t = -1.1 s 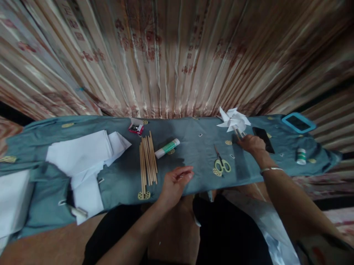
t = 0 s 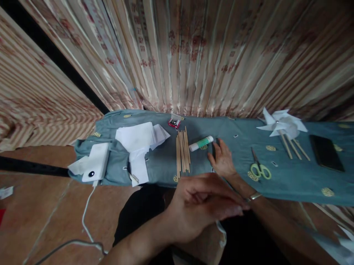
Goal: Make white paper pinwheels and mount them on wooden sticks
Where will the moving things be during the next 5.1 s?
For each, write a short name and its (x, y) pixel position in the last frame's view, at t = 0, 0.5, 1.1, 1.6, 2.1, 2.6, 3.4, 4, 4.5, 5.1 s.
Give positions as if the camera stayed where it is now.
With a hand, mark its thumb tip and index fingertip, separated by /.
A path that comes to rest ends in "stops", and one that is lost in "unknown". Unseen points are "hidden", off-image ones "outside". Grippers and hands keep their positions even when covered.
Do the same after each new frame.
square sheet of white paper: (139, 136) (139, 136) (139, 136) (141, 138) (144, 144) (169, 134) (224, 163) (218, 162) (216, 162) (218, 159)
right hand: (209, 153)/(212, 143) (209, 153)/(213, 144) (209, 153)/(214, 145) (209, 153)/(213, 144) (209, 153)/(213, 144) (215, 152)/(221, 141) (238, 171)/(237, 173) (228, 159)/(226, 160) stops

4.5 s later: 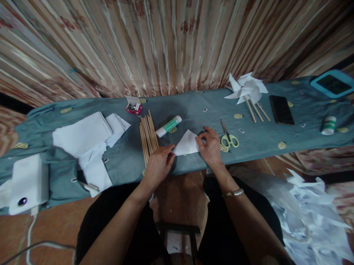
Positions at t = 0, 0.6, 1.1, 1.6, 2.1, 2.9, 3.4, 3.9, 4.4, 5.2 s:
square sheet of white paper: (186, 145) (187, 142) (188, 142) (191, 144) (190, 145) (190, 148) (194, 141) (196, 151) (198, 151) (193, 154)
left hand: (173, 154)/(175, 146) (192, 167)/(195, 151) (194, 170)/(193, 151) (180, 172)/(180, 155) (176, 167)/(175, 156) (176, 161)/(178, 149) (173, 150)/(180, 140) (185, 157)/(192, 161) (186, 161)/(190, 160) (184, 163)/(185, 163)
right hand: (198, 137)/(197, 138) (197, 136)/(196, 137) (195, 140)/(198, 133) (218, 146)/(220, 137) (200, 144)/(203, 137) (198, 146)/(201, 135) (204, 144)/(203, 140) (203, 150)/(202, 146) (209, 141)/(207, 141) (206, 163)/(202, 160)

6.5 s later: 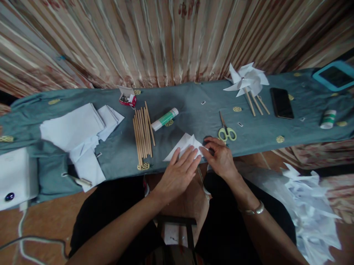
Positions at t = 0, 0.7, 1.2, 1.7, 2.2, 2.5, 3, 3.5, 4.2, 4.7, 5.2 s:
square sheet of white paper: (186, 146) (187, 145) (187, 144) (187, 145) (190, 149) (189, 149) (188, 149) (188, 150) (187, 145) (182, 143) (168, 121)
scissors with light green handles: (226, 129) (226, 129) (226, 129) (226, 129) (226, 129) (226, 129) (226, 129) (226, 129) (226, 129) (225, 128) (219, 128)
left hand: (193, 170)/(199, 157) (194, 175)/(195, 153) (194, 173)/(195, 152) (193, 173)/(195, 152) (181, 171)/(183, 152) (168, 175)/(168, 156) (168, 175)/(166, 156) (169, 175)/(168, 154) (180, 159)/(179, 160) (171, 148)/(167, 147) (156, 129)/(154, 128)
right hand: (202, 147)/(202, 151) (202, 146)/(203, 151) (202, 146)/(202, 149) (197, 153)/(202, 142) (214, 152)/(215, 142) (214, 153)/(214, 144) (205, 153)/(206, 146) (204, 151)/(205, 151) (211, 146)/(210, 145) (224, 134)/(227, 130) (217, 133)/(219, 129)

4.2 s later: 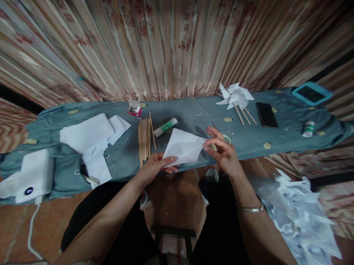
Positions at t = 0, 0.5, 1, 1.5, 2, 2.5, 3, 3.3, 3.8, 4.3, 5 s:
square sheet of white paper: (184, 147) (180, 146) (169, 127) (150, 120) (157, 123) (158, 124) (161, 126) (162, 126) (164, 128) (168, 130) (169, 131)
scissors with light green handles: (220, 134) (218, 135) (212, 135) (184, 158) (179, 157) stops
left hand: (178, 158)/(178, 160) (171, 149)/(168, 149) (159, 134)/(157, 133) (142, 127)/(140, 126) (147, 130)/(146, 129) (149, 131)/(147, 130) (151, 133)/(149, 133) (152, 133)/(150, 134) (155, 135)/(153, 134) (158, 136)/(156, 136) (159, 137)/(157, 137)
right hand: (204, 148)/(203, 147) (218, 141)/(220, 137) (210, 139)/(213, 136) (185, 166)/(178, 156) (180, 168)/(175, 158) (180, 169)/(175, 159) (180, 169)/(175, 160) (179, 169)/(176, 160) (180, 168)/(176, 158) (180, 167)/(177, 161) (180, 165)/(178, 163)

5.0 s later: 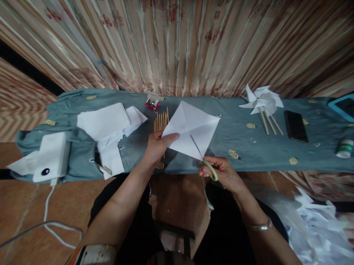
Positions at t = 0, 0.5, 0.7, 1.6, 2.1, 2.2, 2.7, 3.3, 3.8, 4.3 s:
square sheet of white paper: (190, 130) (190, 130) (189, 127) (204, 155) (215, 136) (215, 135) (212, 132) (198, 132) (182, 122) (184, 122)
scissors with light green handles: (202, 159) (203, 158) (203, 163) (231, 142) (242, 138) (241, 139) (241, 137) (228, 138) (204, 162) (196, 170)
left hand: (180, 135)/(177, 134) (180, 134)/(177, 134) (179, 133)/(175, 132) (195, 153)/(190, 151) (199, 139)/(194, 132) (202, 140)/(198, 137) (199, 137)/(194, 135) (203, 142)/(196, 132) (185, 130)/(179, 126) (187, 131)/(181, 127)
right hand: (200, 169)/(195, 165) (200, 169)/(194, 164) (200, 172)/(194, 164) (222, 152)/(225, 140) (224, 145)/(231, 138) (223, 144)/(230, 138) (222, 143)/(230, 137) (212, 142)/(217, 137) (195, 168)/(194, 160) (189, 177)/(186, 172)

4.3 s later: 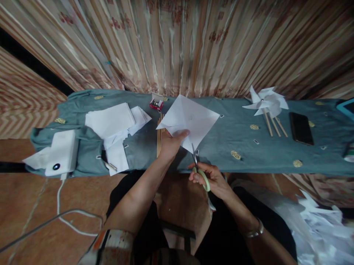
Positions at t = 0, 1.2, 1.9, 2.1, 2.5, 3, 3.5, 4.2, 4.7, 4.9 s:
square sheet of white paper: (188, 122) (190, 125) (191, 125) (191, 127) (192, 127) (194, 129) (197, 131) (197, 132) (196, 132) (193, 129)
scissors with light green handles: (198, 169) (199, 168) (200, 165) (200, 165) (201, 164) (201, 163) (202, 162) (202, 162) (202, 162) (200, 165)
left hand: (190, 131)/(184, 127) (192, 133)/(186, 127) (191, 135)/(186, 130) (191, 137)/(187, 131) (193, 137)/(188, 132) (195, 140)/(190, 134) (197, 142)/(192, 136) (197, 143)/(192, 137) (197, 143)/(192, 137) (194, 139)/(188, 133)
right hand: (191, 175)/(188, 171) (191, 174)/(190, 169) (192, 172)/(191, 167) (192, 172)/(191, 167) (192, 171)/(192, 166) (193, 169)/(192, 166) (194, 168)/(192, 165) (194, 167)/(192, 166) (193, 168)/(192, 165) (194, 170)/(191, 168)

